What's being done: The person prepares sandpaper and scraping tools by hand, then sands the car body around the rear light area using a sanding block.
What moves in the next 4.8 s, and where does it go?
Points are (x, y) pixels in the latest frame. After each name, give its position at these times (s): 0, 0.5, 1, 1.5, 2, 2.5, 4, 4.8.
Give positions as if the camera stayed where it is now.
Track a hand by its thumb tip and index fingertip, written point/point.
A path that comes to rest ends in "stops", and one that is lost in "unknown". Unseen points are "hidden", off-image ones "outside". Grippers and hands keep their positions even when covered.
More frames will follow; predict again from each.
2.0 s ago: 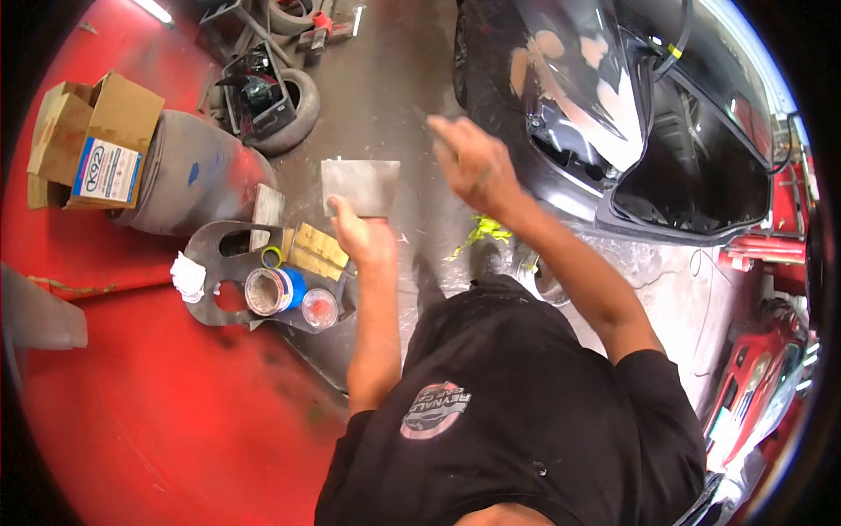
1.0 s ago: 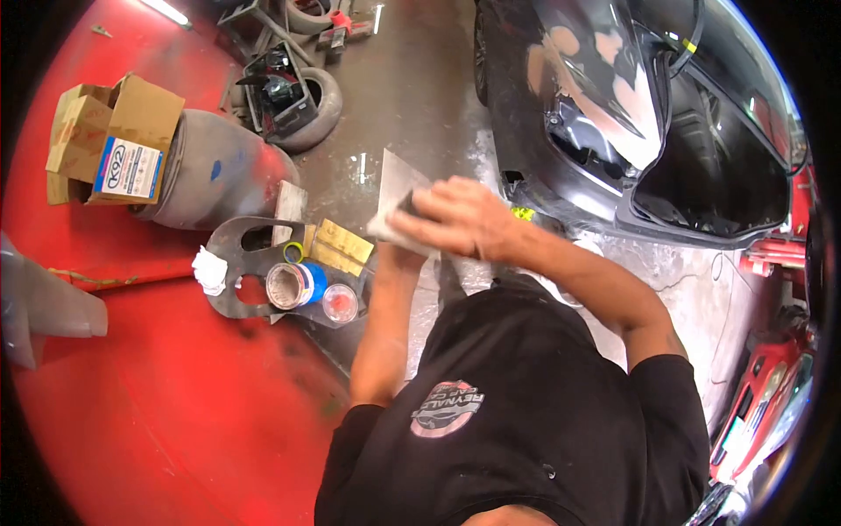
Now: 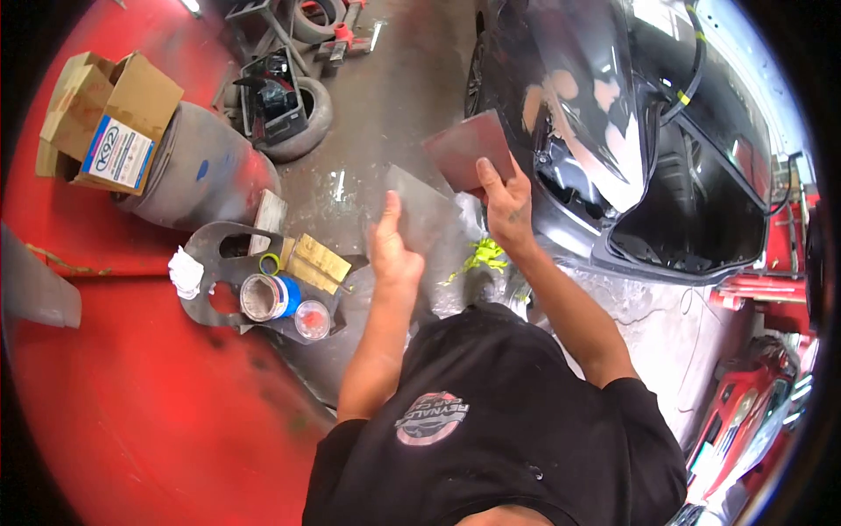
square metal filler spreader: (418, 210) (412, 191) (453, 238) (452, 225) (448, 223) (455, 207) (438, 188) (413, 184)
square metal filler spreader: (469, 151) (455, 211) (457, 173) (461, 164) (463, 156) (497, 156) (495, 162) (502, 258)
left hand: (394, 193)/(402, 187) (411, 173)/(404, 170) (444, 209)/(446, 192) (450, 201)/(452, 186) (428, 195)/(419, 178) (429, 180)/(418, 177) (423, 162)/(414, 156) (406, 165)/(405, 146)
right hand: (480, 163)/(476, 139) (457, 211)/(443, 187) (488, 192)/(469, 164) (502, 209)/(479, 179) (536, 189)/(525, 173) (511, 163)/(498, 160) (504, 174)/(494, 167) (503, 260)/(498, 254)

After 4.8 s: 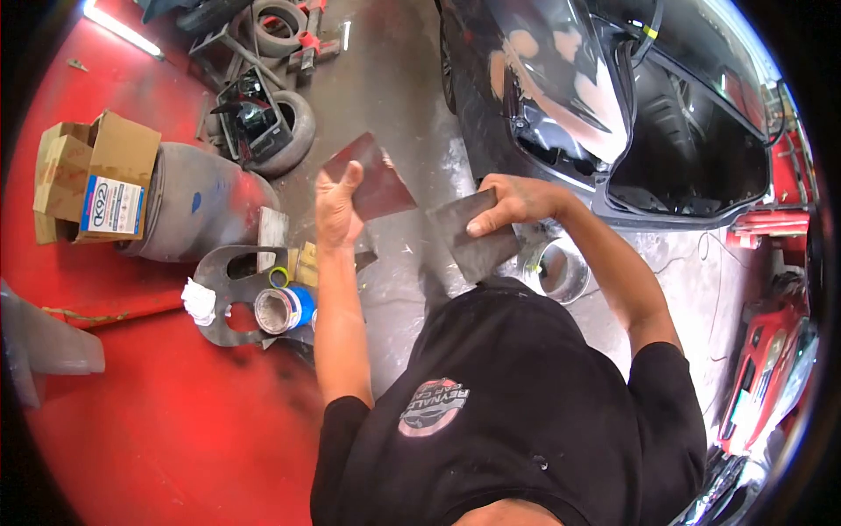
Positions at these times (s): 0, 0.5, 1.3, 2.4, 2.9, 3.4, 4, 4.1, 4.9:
square metal filler spreader: (371, 179) (370, 181) (394, 235) (443, 232) (443, 229) (470, 201) (475, 206) (482, 199) (449, 210)
square metal filler spreader: (476, 234) (438, 172) (448, 154) (431, 168) (442, 175) (484, 145) (485, 147) (492, 141) (454, 141)
left hand: (358, 163)/(356, 143) (335, 166)/(348, 159) (381, 217)/(387, 213) (422, 213)/(428, 200) (416, 207)/(427, 191) (456, 179)/(463, 159) (459, 184)/(463, 165) (465, 181)/(467, 162) (439, 191)/(437, 167)
right hand: (474, 237)/(474, 231) (467, 198)/(450, 178) (448, 152)/(446, 134) (453, 178)/(456, 147) (457, 196)/(447, 160) (589, 131)/(593, 117) (604, 109)/(602, 96) (542, 163)/(530, 138) (520, 162)/(513, 160)

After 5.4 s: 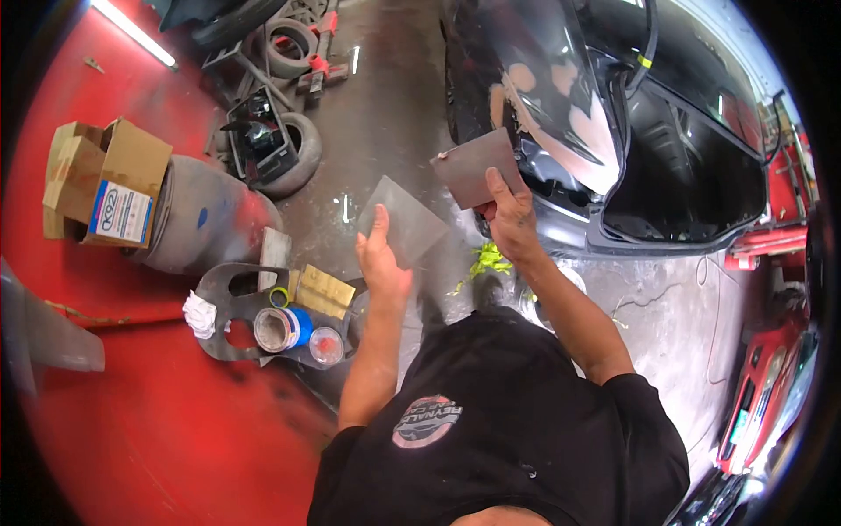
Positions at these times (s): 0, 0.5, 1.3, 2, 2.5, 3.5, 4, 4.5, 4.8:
square metal filler spreader: (403, 222) (382, 201) (395, 257) (364, 246) (372, 260) (366, 301) (362, 298) (329, 302) (329, 302)
square metal filler spreader: (478, 168) (440, 190) (421, 189) (412, 187) (405, 184) (385, 234) (433, 276) (497, 318) (500, 316)
left hand: (386, 207)/(387, 202) (387, 199)/(383, 196) (375, 240)/(388, 248) (347, 250)/(370, 263) (350, 260)/(362, 254) (357, 281)/(362, 286) (345, 292)/(342, 293) (334, 327)/(332, 323) (384, 243)/(382, 238)
right hand: (492, 171)/(483, 157) (446, 195)/(435, 172) (417, 179)/(417, 170) (394, 246)/(385, 232) (403, 194)/(399, 177) (381, 234)/(379, 226) (425, 269)/(429, 264) (495, 313)/(496, 307) (498, 312)/(501, 304)

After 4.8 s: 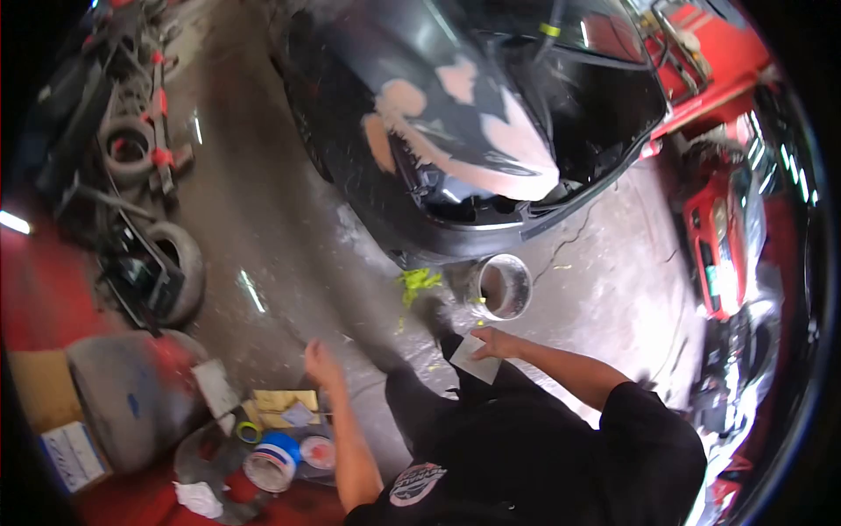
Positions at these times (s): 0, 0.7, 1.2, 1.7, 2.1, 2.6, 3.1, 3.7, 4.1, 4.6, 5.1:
square metal filler spreader: (476, 358) (546, 302) (609, 216) (509, 395) (477, 382) (472, 339) (460, 377) (439, 353) (425, 396) (416, 343) (427, 394)
small black rubber spreader: hidden hidden (526, 172) (439, 350) (392, 368) (381, 379) (388, 391) (382, 402) (372, 415) (391, 413) (385, 413)
left hand: (321, 347)/(315, 340) (532, 114)/(524, 102) (519, 183)/(513, 176) (443, 395)/(435, 363) (401, 406)/(392, 376) (381, 405)/(369, 373) (374, 416)/(385, 394) (354, 425)/(358, 403) (361, 432)/(359, 408) (369, 432)/(368, 406) (372, 428)/(369, 404)
right hand: (473, 356)/(469, 344) (545, 293)/(544, 288) (613, 239)/(622, 219) (521, 387)/(522, 398) (491, 379)/(481, 392) (498, 330)/(479, 344) (482, 371)/(462, 395) (466, 351)/(444, 367) (457, 379)/(427, 403) (452, 338)/(421, 343) (458, 372)/(430, 394)

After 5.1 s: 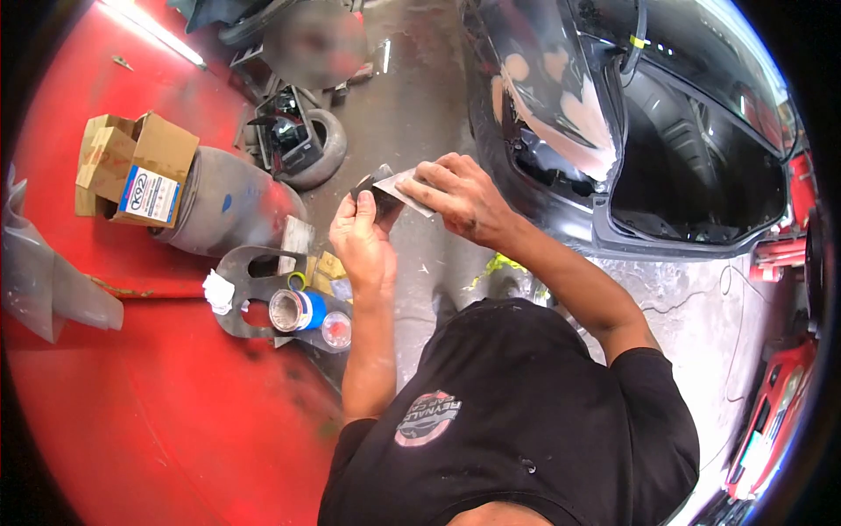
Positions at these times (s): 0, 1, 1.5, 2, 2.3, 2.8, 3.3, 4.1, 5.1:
square metal filler spreader: (406, 191) (430, 160) (409, 198) (405, 189) (419, 164) (431, 154) (453, 157) (442, 159) (524, 169)
small black rubber spreader: (377, 192) (385, 202) (379, 203) (377, 200) (363, 186) (398, 188) (400, 189) (386, 198) (451, 182)
left hand: (363, 192)/(372, 180) (369, 201)/(376, 187) (381, 205)/(377, 186) (378, 203)/(375, 189) (357, 194)/(354, 191) (387, 199)/(392, 193) (391, 195)/(388, 180) (375, 194)/(384, 183) (443, 181)/(441, 169)
right hand: (438, 202)/(405, 183) (453, 176)/(432, 154) (445, 210)/(415, 188) (446, 199)/(419, 179) (448, 194)/(430, 169) (450, 185)/(436, 154) (469, 184)/(451, 156) (464, 176)/(441, 151) (528, 173)/(528, 158)

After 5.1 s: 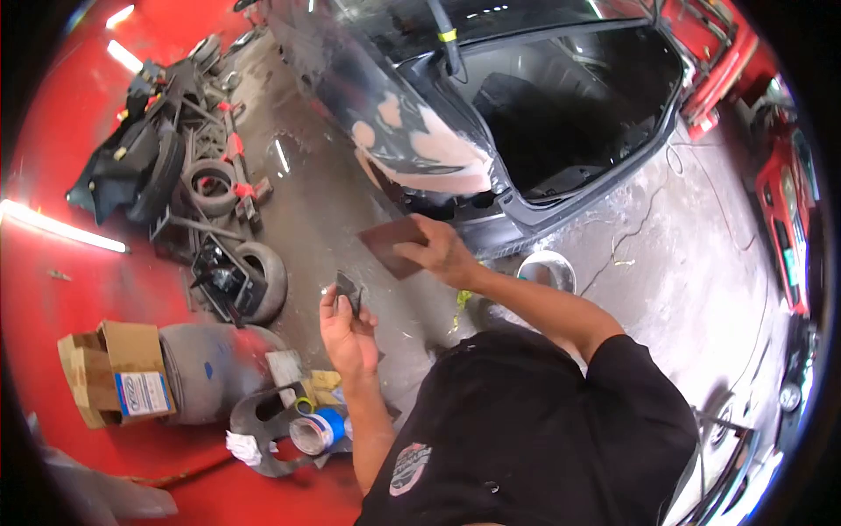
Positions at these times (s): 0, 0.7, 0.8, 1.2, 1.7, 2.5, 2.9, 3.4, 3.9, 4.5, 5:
square metal filler spreader: (398, 246) (541, 259) (549, 253) (543, 202) (513, 246) (496, 296) (514, 224) (508, 195) (503, 193) (488, 194) (487, 197)
small black rubber spreader: (348, 292) (416, 71) (419, 75) hidden hidden hidden hidden hidden hidden hidden hidden
left hand: (341, 297)/(335, 285) (409, 64)/(403, 57) (407, 58)/(399, 51) (503, 177)/(504, 184) (491, 249)/(491, 254) (393, 300)/(398, 298) (367, 337)/(370, 342) (407, 417)/(406, 416) (411, 402)/(410, 401) (404, 402)/(403, 404) (405, 407)/(405, 409)
right hand: (402, 249)/(398, 232) (550, 255)/(547, 245) (559, 250)/(555, 239) (561, 228)/(552, 207) (542, 251)/(531, 237) (501, 301)/(504, 290) (519, 234)/(525, 226) (517, 200)/(518, 192) (513, 196)/(514, 191) (498, 197)/(501, 193) (494, 200)/(497, 196)

